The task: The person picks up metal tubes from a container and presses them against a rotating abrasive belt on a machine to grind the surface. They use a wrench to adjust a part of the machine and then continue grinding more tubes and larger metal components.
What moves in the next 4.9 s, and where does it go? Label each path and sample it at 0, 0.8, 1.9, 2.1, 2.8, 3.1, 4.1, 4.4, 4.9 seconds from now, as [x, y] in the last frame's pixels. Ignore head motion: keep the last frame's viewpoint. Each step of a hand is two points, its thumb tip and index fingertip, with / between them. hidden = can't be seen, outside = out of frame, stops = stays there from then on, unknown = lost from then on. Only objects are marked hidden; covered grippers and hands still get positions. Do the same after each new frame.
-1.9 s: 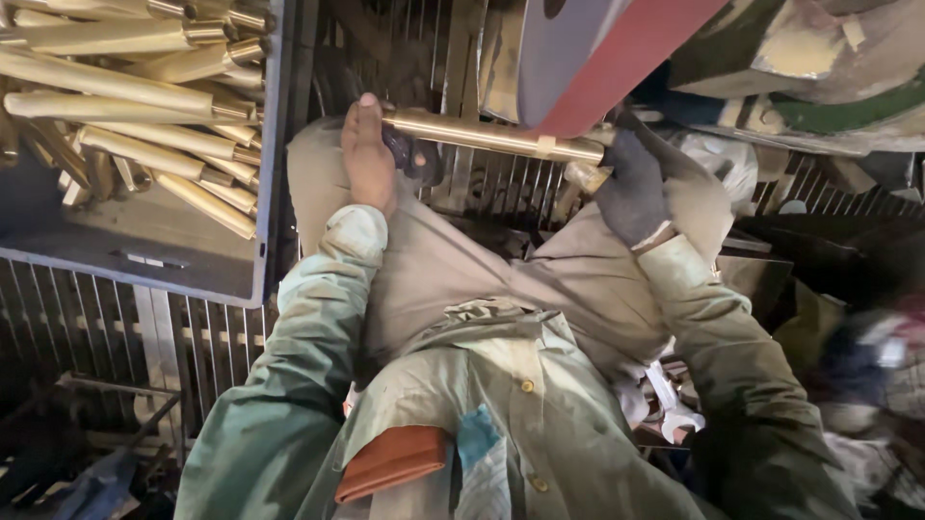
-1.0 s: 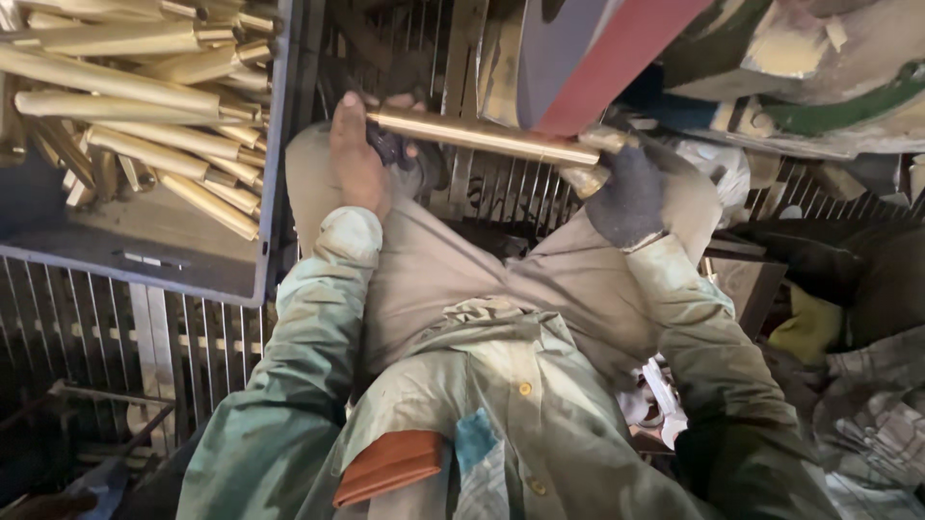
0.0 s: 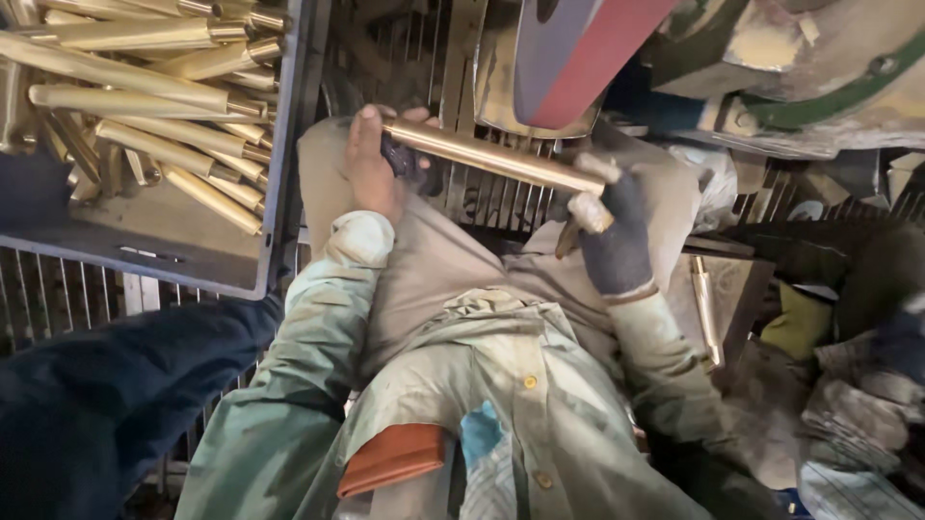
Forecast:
L-shaped brass tube: [496, 159] [493, 203] [543, 241] [543, 232] [545, 197] [544, 186] [537, 180] [537, 203] [534, 230]
small dark cloth pad: [402, 156] hidden [422, 190] [480, 147] [504, 152] [504, 152] [497, 152] [497, 156] [497, 181]
left hand: [364, 108]/[390, 112] [577, 252]/[571, 221] [437, 191]/[436, 170] [494, 168]/[493, 135] [527, 155]/[529, 134] [522, 156]/[518, 134] [510, 155]/[509, 133] [517, 162]/[514, 141] [505, 144]/[513, 162]
right hand: [584, 195]/[582, 162] [540, 283]/[534, 252] [545, 306]/[541, 279] [542, 306]/[537, 281] [563, 241]/[552, 252] [563, 216]/[552, 235] [545, 202]/[542, 219] [550, 249]/[539, 248] [537, 310]/[535, 249]

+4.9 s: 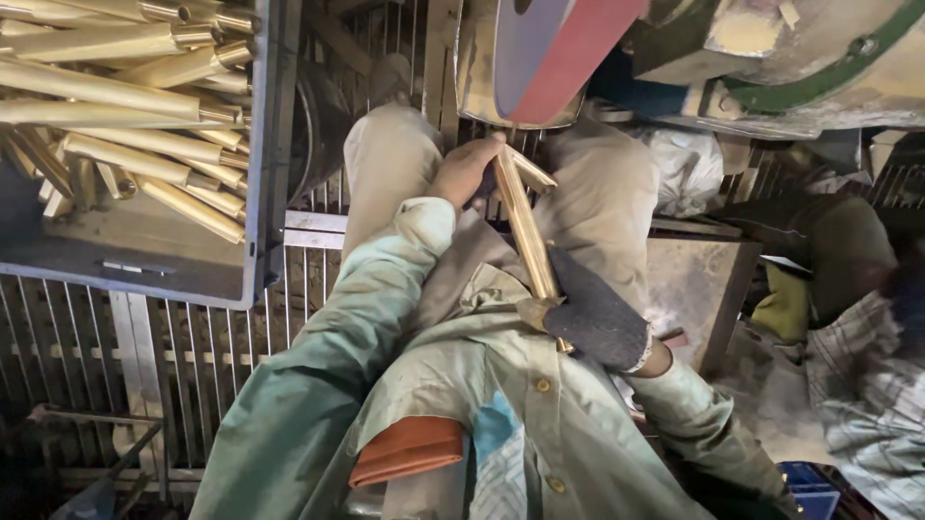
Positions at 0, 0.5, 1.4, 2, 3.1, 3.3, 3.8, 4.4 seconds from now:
L-shaped brass tube: [525, 228] [527, 209] [519, 179] [521, 183] [521, 202] [525, 192] [523, 182] [528, 216]
small dark cloth pad: [487, 179] [487, 163] [495, 173] [494, 172] [489, 164] [489, 160] [491, 159] [481, 169]
left hand: [494, 141]/[502, 160] [480, 129]/[498, 141] [490, 135]/[502, 138] [485, 134]/[506, 131] [481, 131]/[499, 129] [484, 131]/[501, 136] [483, 127]/[500, 134] [487, 137]/[496, 136]
right hand: [527, 310]/[524, 248] [532, 289]/[525, 254] [526, 224]/[514, 229] [533, 210]/[524, 227] [528, 235]/[510, 248] [534, 238]/[509, 237] [533, 216]/[530, 236] [538, 273]/[512, 248]

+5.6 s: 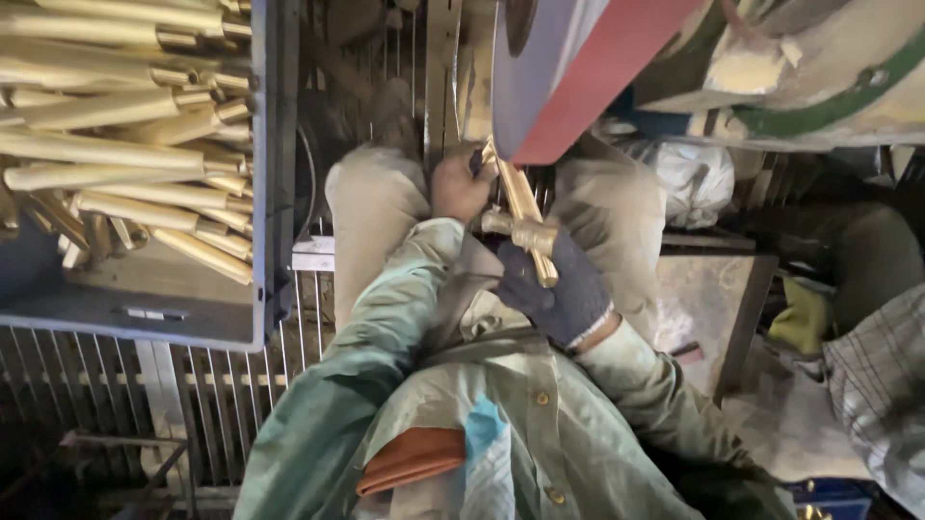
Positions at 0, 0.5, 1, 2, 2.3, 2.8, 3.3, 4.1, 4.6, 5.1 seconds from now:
L-shaped brass tube: [522, 199] [526, 188] [529, 216] [524, 195] [519, 186] [548, 258] [585, 299] [742, 329] [650, 301] [700, 353]
small dark cloth pad: [478, 162] [476, 155] [477, 159] [473, 135] [473, 130] [465, 169] [469, 226] [613, 273] [592, 300] [619, 325]
left hand: [497, 164]/[485, 150] [494, 159]/[479, 139] [493, 166]/[485, 144] [484, 155]/[469, 120] [483, 153]/[470, 121] [497, 175]/[477, 144] [509, 216]/[489, 198] [635, 284]/[649, 261] [612, 319]/[604, 311] [630, 337]/[641, 336]
right hand: [527, 230]/[490, 226] [537, 215]/[505, 224] [538, 262]/[500, 257] [536, 237]/[499, 244] [535, 221]/[509, 240] [567, 336]/[532, 312] [634, 358]/[637, 311] [661, 347]/[673, 341] [602, 324]/[616, 320] [657, 509]/[656, 495]

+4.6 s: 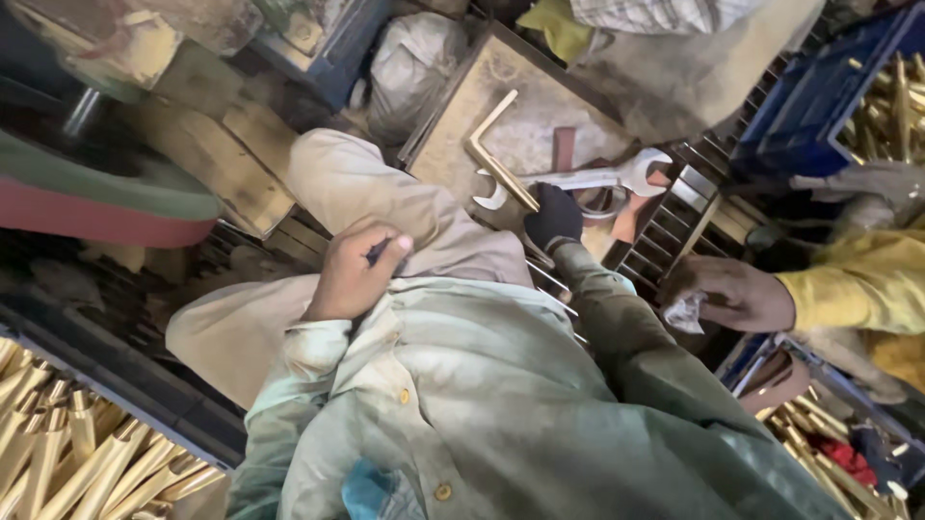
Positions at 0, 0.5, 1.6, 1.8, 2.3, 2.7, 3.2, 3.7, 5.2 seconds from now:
L-shaped brass tube: [496, 168] [495, 178] [495, 178] [495, 178] [495, 178] [495, 178] [495, 178] [495, 178] [549, 94]
small dark cloth pad: [379, 251] [398, 247] [382, 241] [362, 256] [310, 306] [328, 286] [326, 275] [304, 320] [260, 345]
left hand: [408, 242]/[405, 242] [417, 243]/[432, 229] [414, 257]/[383, 202] [387, 247]/[372, 226] [303, 284]/[302, 267] [325, 263]/[326, 253] [330, 258]/[330, 246] [272, 298]/[279, 286] [275, 328]/[240, 330]
right hand: [531, 209]/[536, 193] [666, 297]/[651, 289] [397, 184]/[378, 176] [373, 208]/[355, 192] [336, 369]/[312, 360] outside outside [354, 508]/[313, 512] [577, 80]/[579, 54]

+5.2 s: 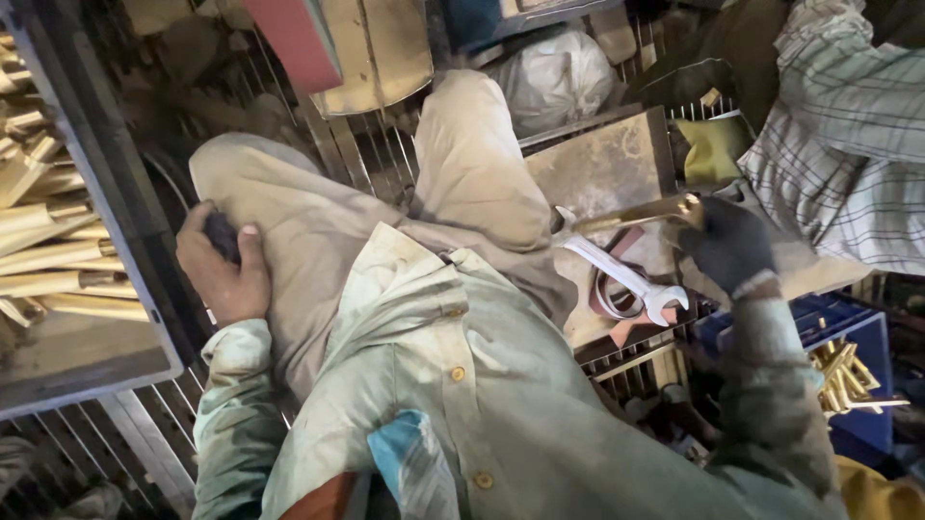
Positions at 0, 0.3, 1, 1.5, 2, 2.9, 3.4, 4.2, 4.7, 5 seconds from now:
L-shaped brass tube: [639, 215] [638, 191] [383, 175] [367, 157] [366, 150] [368, 164] [376, 183] [382, 153] [376, 172] [380, 161]
small dark cloth pad: [223, 235] [241, 247] [354, 161] [361, 147] [363, 150] [362, 152] [356, 157] [386, 160] [369, 157] [384, 163]
left hand: [251, 230]/[212, 206] [262, 242]/[232, 216] [333, 121]/[361, 136] [341, 111]/[361, 113] [343, 119]/[359, 118] [340, 119]/[358, 121] [340, 118]/[361, 122] [359, 124]/[378, 124] [345, 121]/[364, 122] [354, 127]/[376, 127]
right hand: [670, 224]/[682, 205] [625, 277]/[633, 268] [377, 258]/[399, 276] [339, 235]/[341, 240] [329, 202]/[326, 192] [337, 230]/[355, 249] [402, 236]/[407, 203] [369, 166]/[381, 139] [370, 210]/[384, 177] [364, 191]/[377, 163]

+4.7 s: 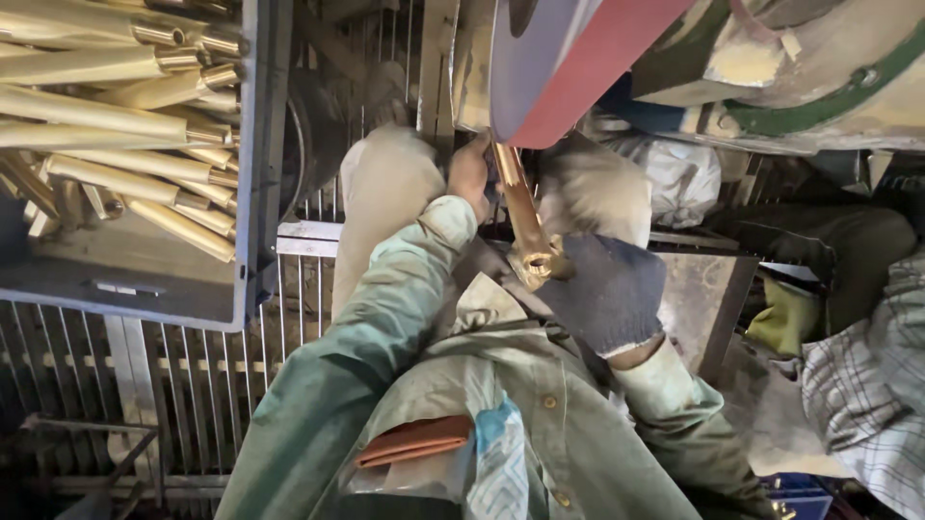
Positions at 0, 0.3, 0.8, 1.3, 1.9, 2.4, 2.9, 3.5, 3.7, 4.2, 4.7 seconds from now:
L-shaped brass tube: [522, 209] [517, 192] [523, 203] [519, 189] [525, 207] [520, 199] [528, 204] [524, 205] [537, 220] [527, 223] [519, 219]
right hand: [531, 265]/[562, 245] [525, 238]/[553, 222] [521, 267]/[561, 241] [513, 224]/[550, 216] [510, 266]/[552, 256] [502, 240]/[536, 235] [505, 260]/[536, 254] [503, 264]/[524, 267] [519, 292]/[533, 293] [535, 288]/[465, 268] [488, 251]/[442, 223]

